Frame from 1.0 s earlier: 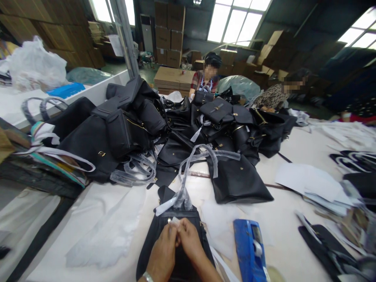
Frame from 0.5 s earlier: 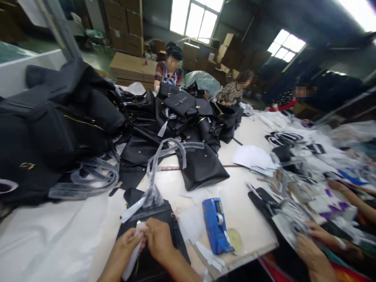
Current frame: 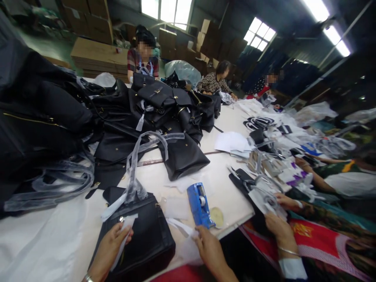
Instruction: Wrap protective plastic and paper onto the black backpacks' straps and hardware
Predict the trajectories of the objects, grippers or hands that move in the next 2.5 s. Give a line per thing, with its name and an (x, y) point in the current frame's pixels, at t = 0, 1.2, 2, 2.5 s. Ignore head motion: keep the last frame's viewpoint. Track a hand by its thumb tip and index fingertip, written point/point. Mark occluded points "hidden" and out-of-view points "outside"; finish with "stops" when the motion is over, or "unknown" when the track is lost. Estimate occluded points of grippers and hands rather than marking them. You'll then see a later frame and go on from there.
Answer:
black backpack: (136, 239) (143, 232) stops
folded white paper sleeve: (122, 239) (129, 235) stops
small stack of white paper sheets: (188, 249) (188, 249) (188, 243) (184, 238)
long white paper strips: (183, 228) (213, 269) (200, 240) hidden
right hand: (198, 235)/(195, 227) (222, 254)/(225, 248) (207, 257)/(199, 232) (195, 261)/(181, 239)

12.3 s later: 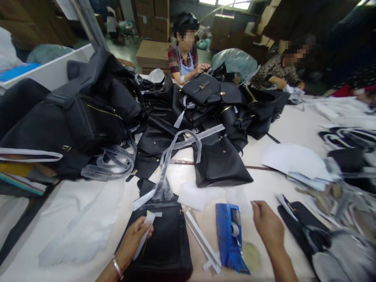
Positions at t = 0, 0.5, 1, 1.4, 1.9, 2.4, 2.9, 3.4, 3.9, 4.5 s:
black backpack: (160, 241) (161, 237) (161, 243) (161, 246) (160, 250) (153, 255) (146, 257) (145, 250) (147, 257) (145, 259)
folded white paper sleeve: (144, 233) (151, 237) (145, 240) (144, 244) (141, 247) (139, 246) (137, 245) (131, 241) (137, 245) (133, 240)
thin translucent white sheet: (242, 205) (235, 200) stops
left hand: (153, 221)/(154, 226) (155, 236)/(154, 232) (153, 234)/(152, 231) (152, 236)/(151, 232) (153, 238)/(153, 235) (148, 233)/(151, 235) (146, 231)/(151, 233) (139, 223)/(143, 228) (145, 228)/(150, 229) (133, 235)/(141, 239)
right hand: (248, 205)/(249, 205) (168, 234)/(165, 228) (251, 262)/(249, 272) outside outside (180, 263)/(175, 257) (155, 229)/(152, 218) (154, 222)/(149, 215) (145, 220)/(143, 223) (141, 233)/(143, 228)

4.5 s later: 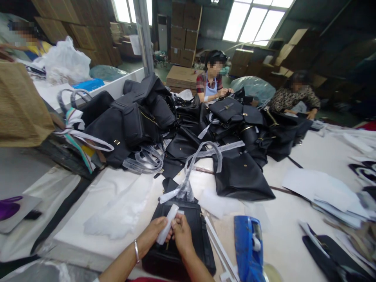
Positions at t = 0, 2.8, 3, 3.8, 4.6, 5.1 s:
black backpack: (178, 241) (184, 243) (185, 241) (181, 235) (184, 228) (182, 235)
left hand: (169, 218)/(173, 225) (174, 220)/(174, 226) (175, 220)/(173, 228) (167, 215)/(170, 221) (174, 219)/(174, 225) (176, 223)/(170, 214)

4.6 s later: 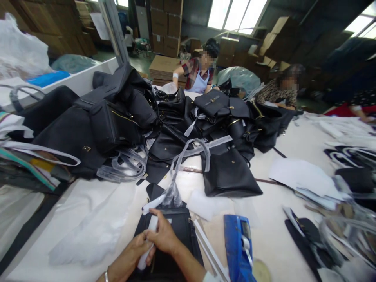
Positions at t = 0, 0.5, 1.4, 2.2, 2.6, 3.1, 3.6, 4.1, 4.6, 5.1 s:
black backpack: (167, 247) (167, 251) (169, 249) (172, 269) (172, 266) (173, 259) stops
folded white paper sleeve: (148, 241) (156, 238) (152, 241) stops
white paper wrapping sheet: hidden hidden hidden (195, 250) (194, 247) (198, 243) (199, 238) (200, 239) (202, 241) (199, 239)
left hand: (155, 238)/(156, 243) (160, 238)/(155, 226) (194, 227)/(198, 228) (197, 230)/(199, 229) (196, 232)/(195, 221) (204, 234)/(205, 224) (205, 236)/(207, 222) (206, 234)/(207, 222) (206, 234)/(207, 225) (206, 231)/(205, 225)
right hand: (148, 234)/(151, 211) (191, 238)/(196, 230) (205, 214)/(203, 201) unknown

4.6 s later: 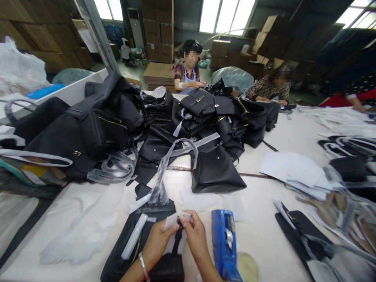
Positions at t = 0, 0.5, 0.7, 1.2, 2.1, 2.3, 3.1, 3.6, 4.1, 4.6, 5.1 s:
white paper wrapping sheet: (175, 232) (173, 230) (176, 230) (176, 230) (177, 223) (177, 224) (180, 227) (177, 228) (181, 228) (188, 228) (189, 226)
left hand: (179, 225)/(183, 217) (180, 223)/(182, 217) (181, 225)/(183, 214) (183, 224)/(185, 216) (182, 219)/(187, 219) (182, 222)/(187, 216) (183, 230)/(181, 205) (184, 226)/(184, 218) (184, 226)/(186, 218) (182, 235)/(188, 218) (182, 239)/(190, 220)
right hand: (183, 217)/(182, 216) (184, 216)/(183, 215) (184, 215)/(183, 216) (184, 214)/(183, 216) (182, 220)/(178, 217) (182, 219)/(179, 217) (184, 220)/(180, 218) (182, 220)/(181, 218) (186, 219)/(185, 223) (191, 222)/(193, 228) (195, 222)/(194, 228)

